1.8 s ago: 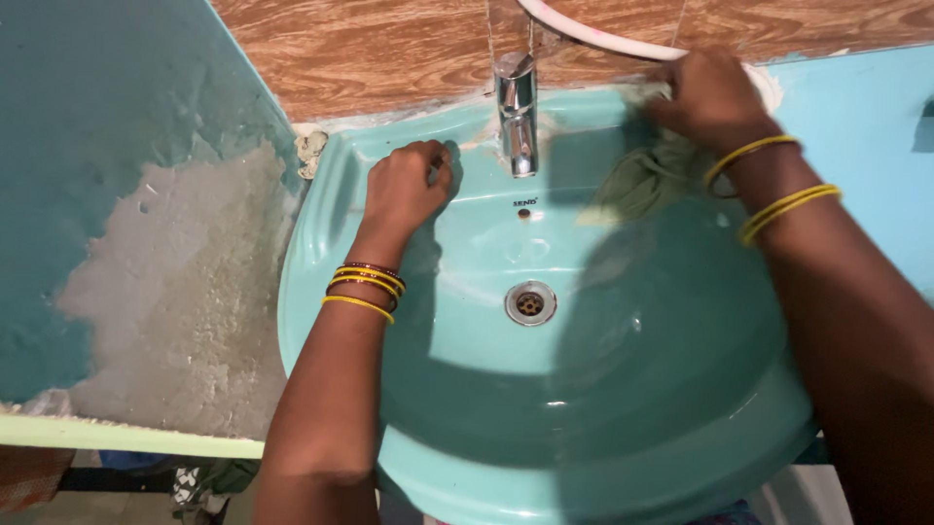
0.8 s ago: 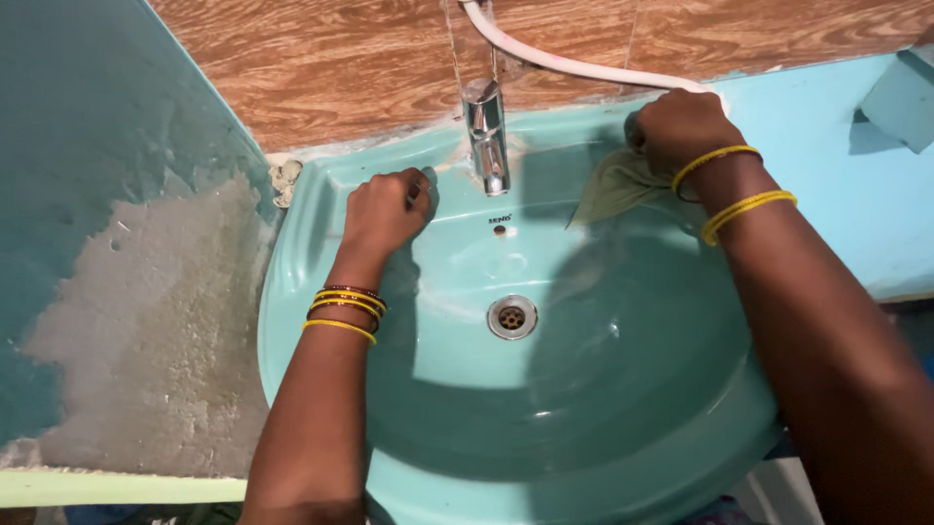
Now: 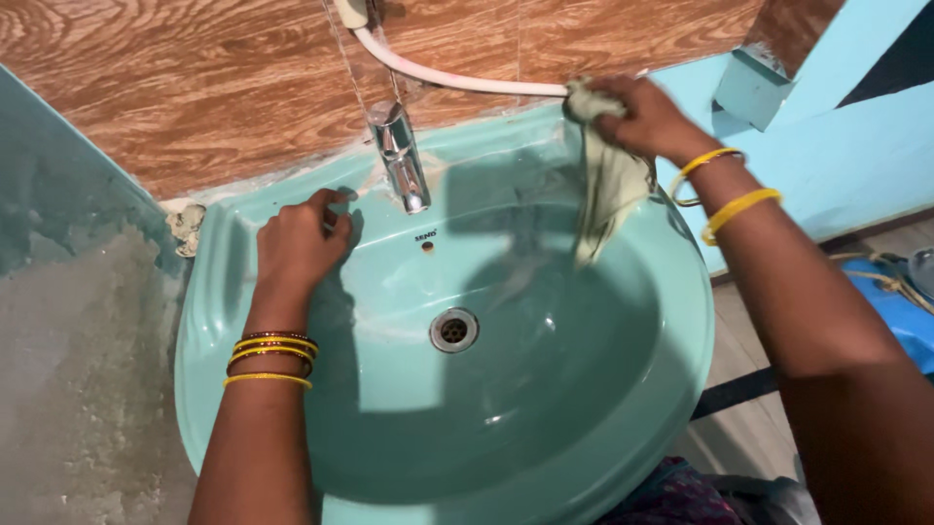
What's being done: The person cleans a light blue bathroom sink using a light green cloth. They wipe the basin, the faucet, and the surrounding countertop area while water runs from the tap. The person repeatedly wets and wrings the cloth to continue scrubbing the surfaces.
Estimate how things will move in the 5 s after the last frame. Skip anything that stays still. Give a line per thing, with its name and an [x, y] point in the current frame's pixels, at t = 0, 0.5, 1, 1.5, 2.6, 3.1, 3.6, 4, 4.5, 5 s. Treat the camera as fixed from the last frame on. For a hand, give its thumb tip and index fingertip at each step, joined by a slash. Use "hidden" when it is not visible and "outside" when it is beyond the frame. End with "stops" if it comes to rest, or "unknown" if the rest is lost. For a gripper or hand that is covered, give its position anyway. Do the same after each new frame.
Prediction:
light green cloth: [609, 168] [617, 202] [629, 166] [626, 178] [547, 423] [435, 307] [233, 284] [241, 222] [217, 292] [213, 262]
left hand: [346, 222]/[342, 201] [344, 222]/[340, 204] [343, 225]/[337, 208] [338, 221]/[335, 205] [392, 363]/[375, 329] [451, 368]/[402, 339] [176, 228]/[171, 240] [243, 215]/[203, 201] [247, 335]/[223, 330] [213, 255]/[170, 243]
right hand: [596, 125]/[585, 91] [635, 190]/[601, 172] [606, 118]/[600, 106] [611, 144]/[617, 133] [498, 359]/[462, 363] [405, 240]/[380, 253] [455, 334]/[436, 322] [464, 347]/[446, 340] [457, 330]/[437, 319] [460, 333]/[440, 322]

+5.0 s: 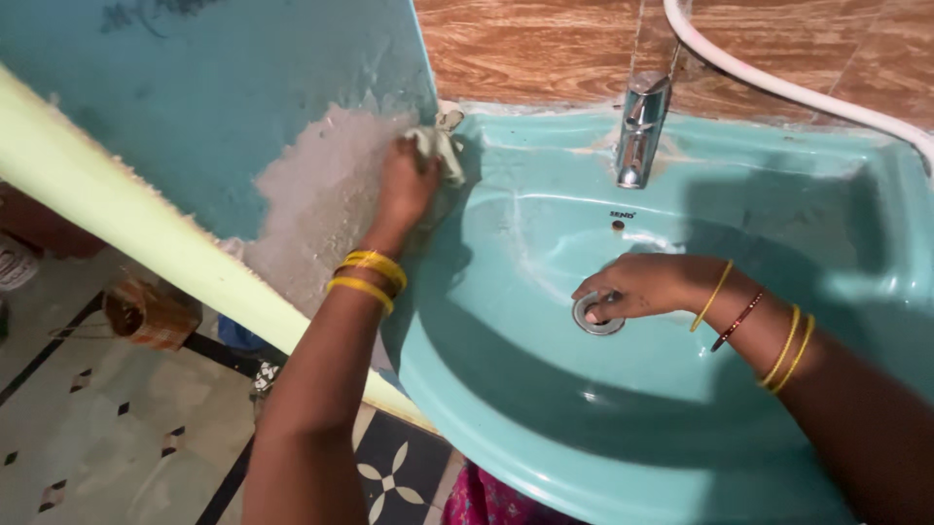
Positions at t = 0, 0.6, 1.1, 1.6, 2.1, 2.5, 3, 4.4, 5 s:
light green cloth: [436, 157] [443, 155] [465, 179] [538, 171] [490, 162] [495, 178] [431, 221] [409, 321] [487, 428]
left hand: [439, 152]/[417, 129] [433, 139]/[424, 158] [473, 183]/[460, 168] [603, 184]/[603, 170] [487, 158]/[497, 151] [530, 192]/[545, 176] [411, 244]/[429, 236] [461, 357]/[467, 338] [530, 471]/[557, 446]
right hand: [590, 318]/[579, 299] [590, 309]/[576, 293] [593, 326]/[580, 304] [588, 324]/[570, 304] [596, 316]/[579, 301] [595, 311]/[583, 292] [606, 292]/[596, 275] [614, 290]/[608, 270] [609, 295]/[604, 275]

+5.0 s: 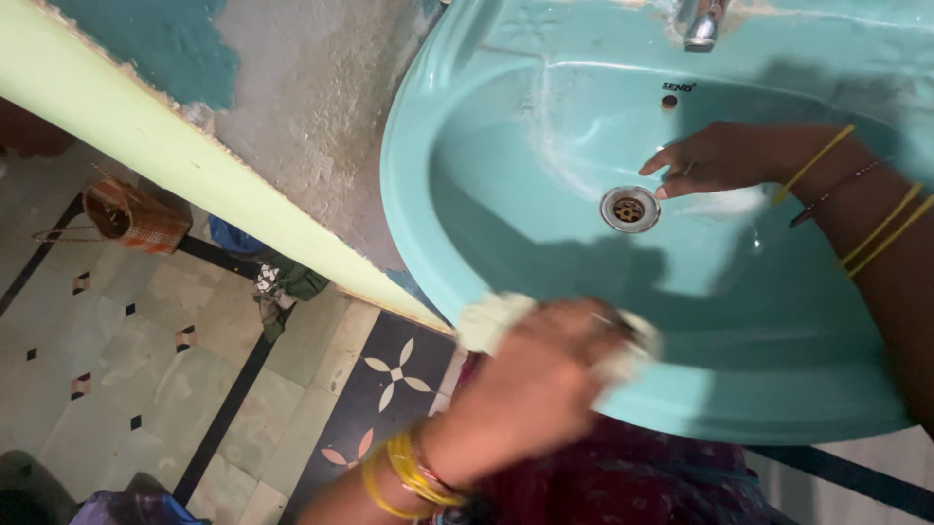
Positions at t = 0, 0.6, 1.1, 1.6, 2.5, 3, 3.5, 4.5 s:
light green cloth: [547, 332] [663, 87] [574, 244] [499, 108] [716, 167] [588, 112] [831, 309] [756, 328]
left hand: [597, 374]/[629, 349] [652, 15]/[655, 4] outside outside outside outside outside outside
right hand: [660, 194]/[650, 173] [662, 98]/[649, 60] [590, 274]/[565, 225] [506, 119]/[502, 80] [719, 171]/[692, 164] [600, 143]/[589, 141] [831, 310]/[768, 292] [789, 322]/[735, 325]

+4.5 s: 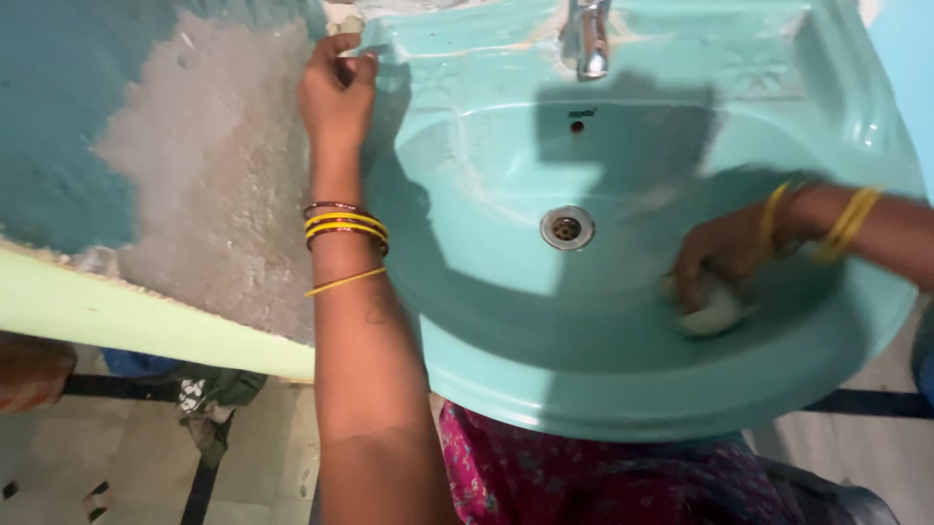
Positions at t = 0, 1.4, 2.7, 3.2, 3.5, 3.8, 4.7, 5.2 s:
light green cloth: [709, 305] [675, 328] [471, 186] [612, 341] [808, 202] [518, 133] [711, 317] [573, 208]
left hand: [368, 58]/[354, 39] [375, 53]/[361, 34] [371, 41]/[357, 25] [375, 43]/[361, 36] [383, 48]/[372, 24] [382, 49]/[371, 24] [415, 79]/[416, 50] [433, 75]/[437, 59]
right hand: [733, 292]/[691, 307] [687, 308]/[629, 312] [480, 182]/[464, 167] [629, 331]/[606, 348] [777, 197]/[754, 192] [539, 165]/[517, 163] [701, 308]/[657, 313] [574, 172]/[552, 163]

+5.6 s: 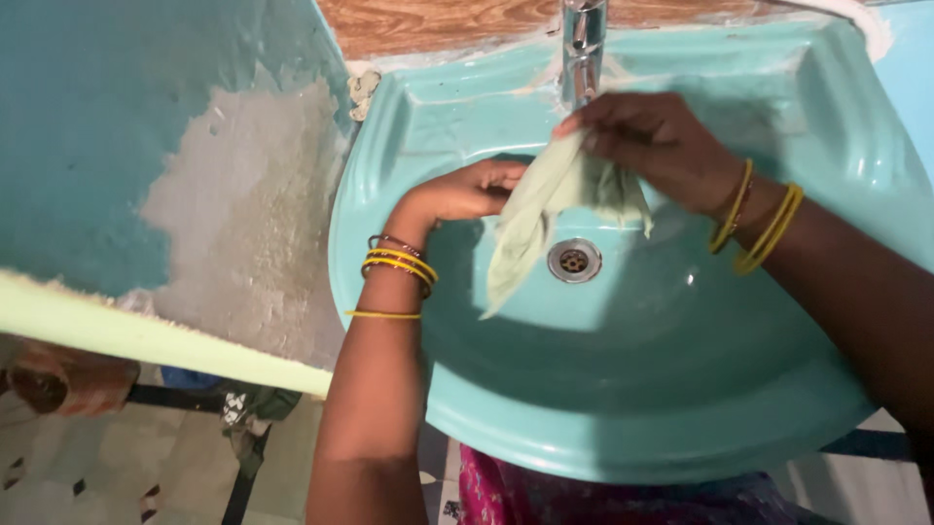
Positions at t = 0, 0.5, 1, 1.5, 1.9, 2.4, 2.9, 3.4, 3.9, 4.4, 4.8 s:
light green cloth: [555, 197] [492, 195] [440, 147] [373, 111] [431, 87] [525, 87] [446, 96] [460, 129] [563, 168] [481, 127] [549, 169]
left hand: [525, 208]/[550, 184] [446, 149]/[450, 152] [393, 92]/[397, 99] [323, 86]/[316, 71] [460, 130]/[440, 92] [522, 128]/[532, 93] [474, 127]/[466, 102] [466, 134]/[458, 109] [571, 148]/[578, 121] [476, 122]/[484, 99] [551, 151]/[557, 131]
right hand: [591, 147]/[567, 139] [664, 192]/[619, 150] [684, 276]/[647, 261] [618, 271]/[627, 269] [571, 304]/[570, 300] [592, 291]/[579, 280] [589, 280]/[573, 275] [594, 276]/[583, 275] [593, 286]/[576, 277] [596, 274]/[593, 270] [586, 217]/[569, 165]

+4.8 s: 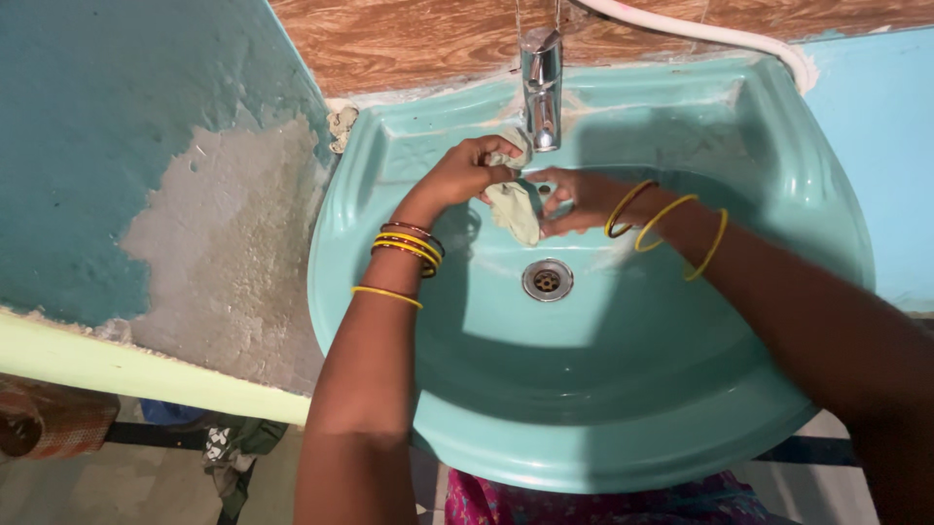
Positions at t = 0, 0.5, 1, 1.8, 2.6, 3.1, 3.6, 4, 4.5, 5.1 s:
light green cloth: [512, 193] [609, 179] [534, 165] [566, 143] [480, 199] [511, 104] [519, 136] [525, 164] [583, 252] [599, 141]
left hand: [512, 175]/[518, 158] [496, 152]/[513, 138] [507, 105]/[522, 119] [512, 108]/[530, 121] [479, 159]/[474, 157] [526, 87]/[506, 72] [525, 145]/[518, 123] [522, 179]/[511, 167] [526, 218]/[540, 211] [435, 155]/[432, 136]
right hand: [547, 236]/[531, 188] [613, 145]/[606, 136] [576, 190]/[551, 173] [582, 152]/[564, 130] [579, 190]/[552, 170] [563, 216]/[547, 208] [571, 229]/[557, 222] [572, 210]/[555, 204] [562, 228]/[549, 178] [599, 146]/[613, 96]

